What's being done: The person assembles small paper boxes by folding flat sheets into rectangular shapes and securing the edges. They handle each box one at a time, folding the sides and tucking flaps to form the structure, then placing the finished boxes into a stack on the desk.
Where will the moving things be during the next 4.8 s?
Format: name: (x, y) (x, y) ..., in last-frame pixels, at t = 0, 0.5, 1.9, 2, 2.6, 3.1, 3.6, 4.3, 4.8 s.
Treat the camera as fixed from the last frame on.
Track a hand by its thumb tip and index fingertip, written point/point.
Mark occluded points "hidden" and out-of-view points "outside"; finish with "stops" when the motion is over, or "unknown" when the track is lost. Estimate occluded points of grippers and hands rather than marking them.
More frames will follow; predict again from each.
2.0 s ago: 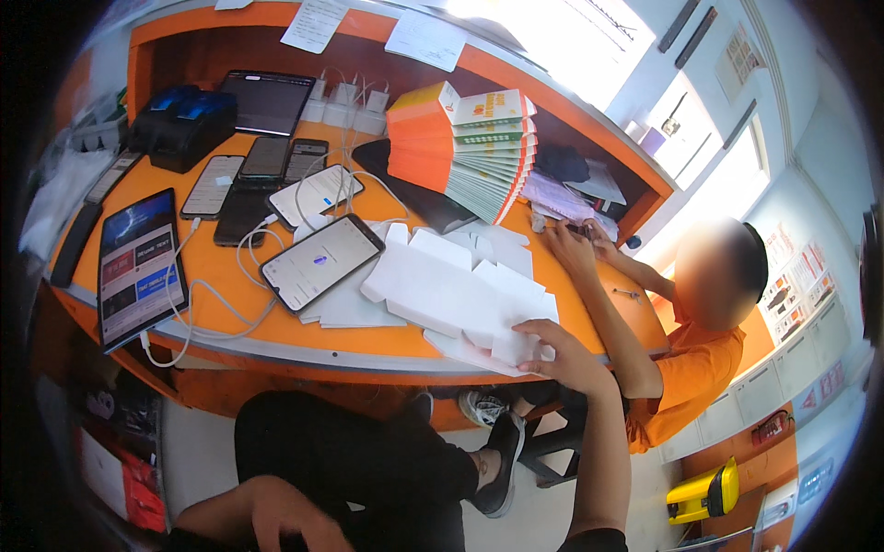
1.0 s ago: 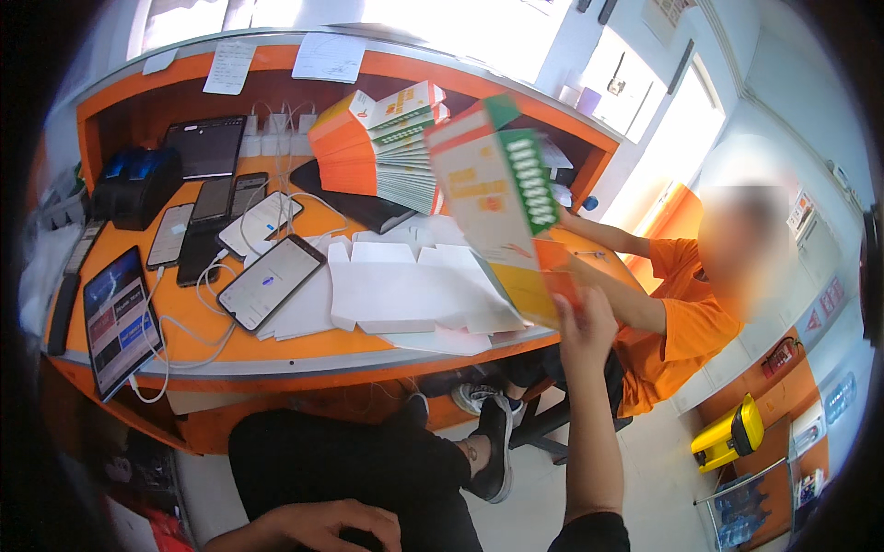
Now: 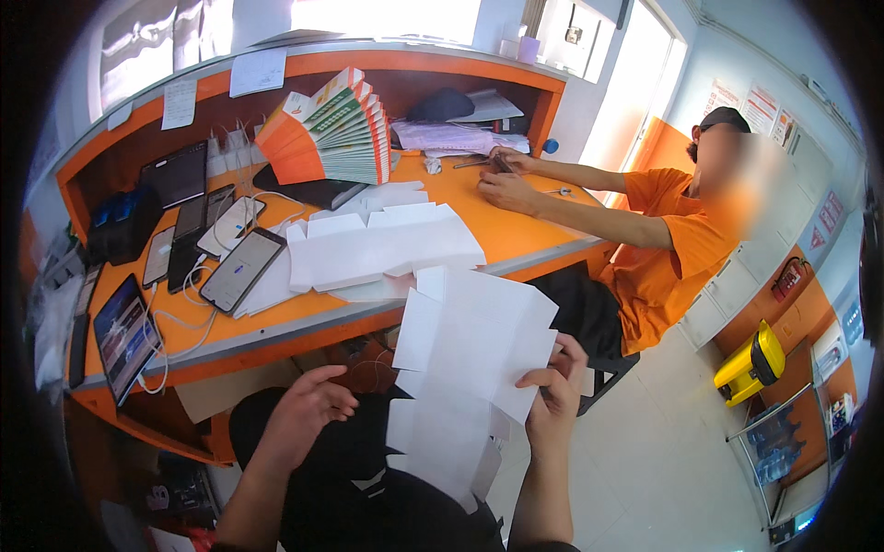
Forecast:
printed paper box sheet: (467, 375) (458, 458) (459, 409) (458, 410) (451, 437) (439, 407) (424, 391) (408, 379) (407, 387)
left hand: (313, 389)/(333, 360) (407, 388)/(419, 387) (365, 360)/(376, 335) (361, 351)/(379, 331) (400, 380)/(454, 345) (436, 375)/(444, 370) (444, 413)/(442, 374) (451, 417)/(439, 394) (448, 425)/(439, 395)
right hand: (516, 385)/(520, 383) (486, 441)/(483, 441) (528, 396)/(513, 394) (547, 391)/(535, 394) (541, 386)/(533, 389) (505, 393)/(503, 385) (468, 387)/(470, 375) (458, 402)/(453, 369) (459, 408)/(467, 394)

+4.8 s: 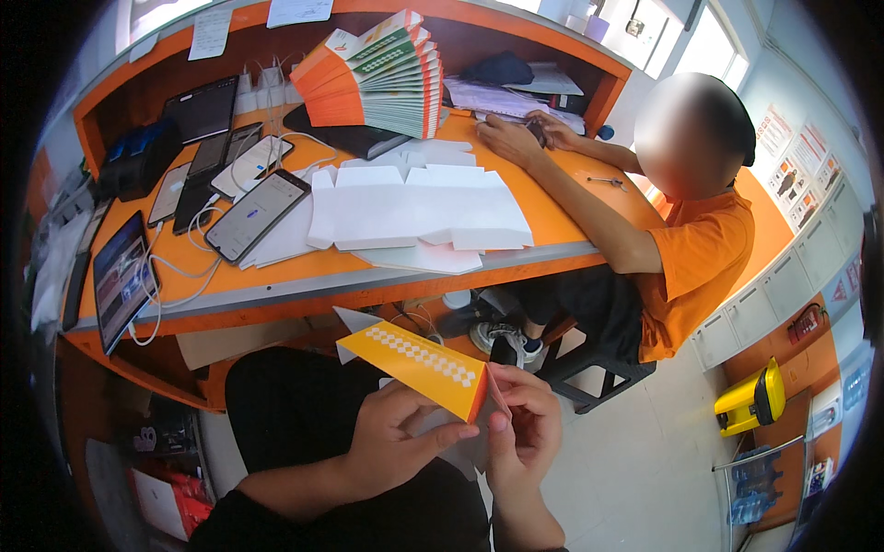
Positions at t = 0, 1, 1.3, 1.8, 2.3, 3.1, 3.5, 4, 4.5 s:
printed paper box sheet: (425, 378) (424, 369) (396, 365) (391, 384) (397, 357) (423, 373) (404, 388) (406, 385) (411, 374)
left hand: (467, 430)/(462, 393) (458, 421)/(457, 392) (443, 421)/(430, 365) (472, 444)/(479, 384) (428, 397)/(433, 378) (450, 407)/(455, 372) (440, 407)/(451, 384) (449, 406)/(459, 385) (440, 403)/(452, 384)
right hand: (485, 413)/(497, 398) (465, 427)/(475, 405) (450, 437)/(443, 401) (477, 391)/(491, 341) (458, 401)/(466, 367) (469, 387)/(468, 371) (465, 393)/(463, 377) (461, 398)/(465, 380) (457, 397)/(457, 377)

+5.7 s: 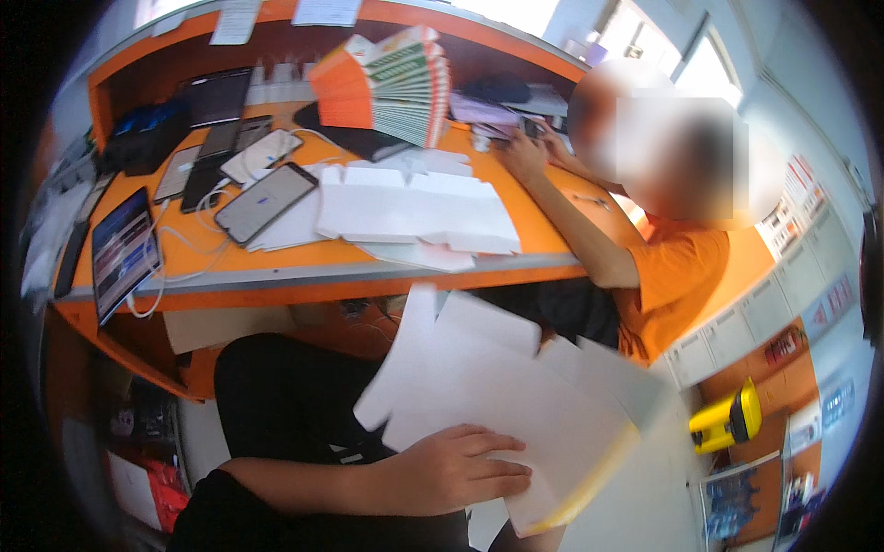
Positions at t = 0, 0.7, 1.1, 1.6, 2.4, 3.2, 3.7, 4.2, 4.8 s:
printed paper box sheet: (504, 407) (445, 382) (397, 353) (386, 367) (383, 399) (383, 403) (347, 409) (392, 350) (363, 404)
left hand: (504, 489)/(523, 480) (459, 422)/(487, 380) (456, 407)/(457, 388) (443, 393)/(429, 365) (432, 392)/(424, 354) (427, 394)/(421, 361) (423, 381)/(416, 355) (440, 393)/(436, 349) (417, 396)/(418, 369)
right hand: (605, 395)/(579, 368) (511, 417)/(509, 375) (486, 399)/(497, 381) (468, 399)/(483, 391) (468, 405)/(471, 397) (458, 414)/(472, 413) (439, 411)/(438, 395) (430, 387)/(443, 350) (430, 386)/(436, 357)

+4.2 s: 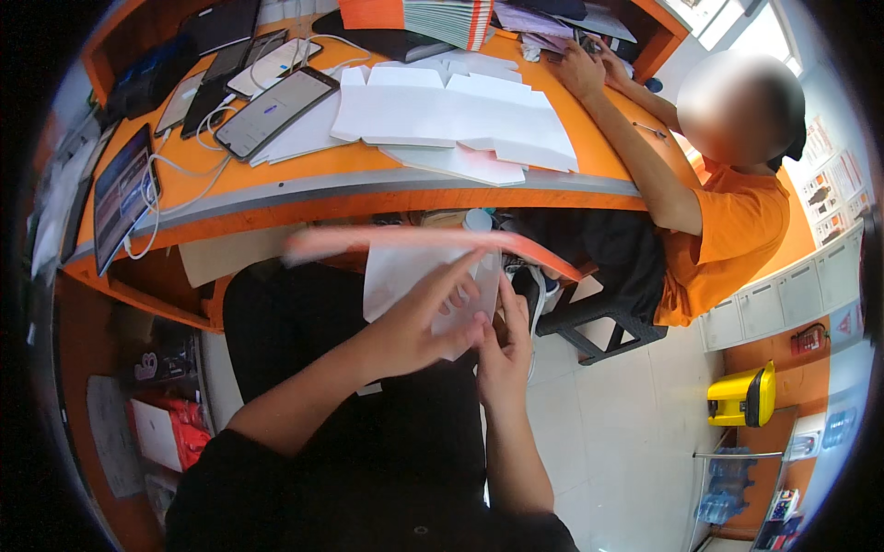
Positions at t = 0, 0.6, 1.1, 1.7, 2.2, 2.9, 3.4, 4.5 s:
printed paper box sheet: (428, 276) (390, 336) (382, 334) (376, 309) (385, 303) (375, 330) (414, 317) (412, 322)
left hand: (481, 335)/(481, 279) (452, 331)/(457, 299) (450, 323)/(455, 307) (457, 322)/(459, 304) (471, 330)/(476, 303) (481, 348)/(481, 313) (501, 348)/(509, 322) (483, 383)/(488, 344)
right hand: (469, 324)/(489, 282) (468, 320)/(479, 288) (466, 321)/(473, 291) (467, 320)/(478, 292) (480, 328)/(494, 289) (488, 343)/(497, 330) (515, 343)/(524, 325) (494, 390)/(516, 377)

